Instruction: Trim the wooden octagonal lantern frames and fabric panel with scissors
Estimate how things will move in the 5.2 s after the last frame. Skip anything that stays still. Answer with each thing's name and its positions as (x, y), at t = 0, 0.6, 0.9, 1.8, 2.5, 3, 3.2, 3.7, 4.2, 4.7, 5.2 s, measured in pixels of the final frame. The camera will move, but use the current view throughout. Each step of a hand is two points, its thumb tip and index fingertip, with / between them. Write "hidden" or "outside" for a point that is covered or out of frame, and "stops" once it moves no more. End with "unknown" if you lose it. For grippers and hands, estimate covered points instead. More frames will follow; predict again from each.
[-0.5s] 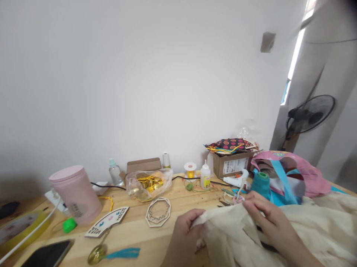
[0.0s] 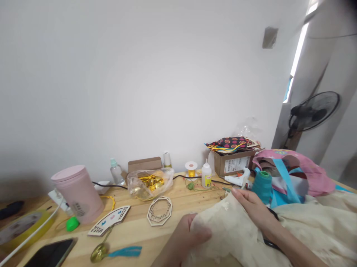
cream embroidered sheer fabric: (229, 230) (221, 234) (207, 236) (208, 223) (208, 229) (209, 229) (209, 229) (210, 229) (207, 231) (209, 233) (215, 232)
left hand: (210, 227)/(216, 227) (196, 202)/(205, 207) (190, 212)/(197, 208) (187, 198)/(190, 205) (185, 198)/(188, 203) (180, 197)/(185, 202) (179, 196)/(188, 205) (186, 197)/(188, 204) (182, 195)/(187, 197) (181, 194)/(185, 197) (198, 208)/(205, 206)
right hand: (231, 188)/(235, 203) (228, 201)/(226, 194) (202, 219)/(197, 215) (211, 187)/(207, 200) (208, 199)/(209, 209) (210, 194)/(209, 204) (211, 193)/(209, 204) (211, 192)/(211, 204) (209, 200)/(206, 207) (212, 214)/(210, 219) (209, 196)/(204, 199)

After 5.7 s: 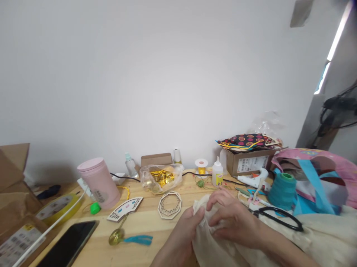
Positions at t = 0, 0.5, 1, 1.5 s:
cream embroidered sheer fabric: (216, 241) (217, 238) (228, 232) (228, 235)
left hand: (206, 206)/(213, 204) (206, 205)/(214, 207) (205, 206)/(214, 211) (206, 206)/(216, 209)
right hand: (215, 237)/(212, 231) (220, 236)/(215, 225) (231, 199)/(237, 210) (225, 212)/(234, 221)

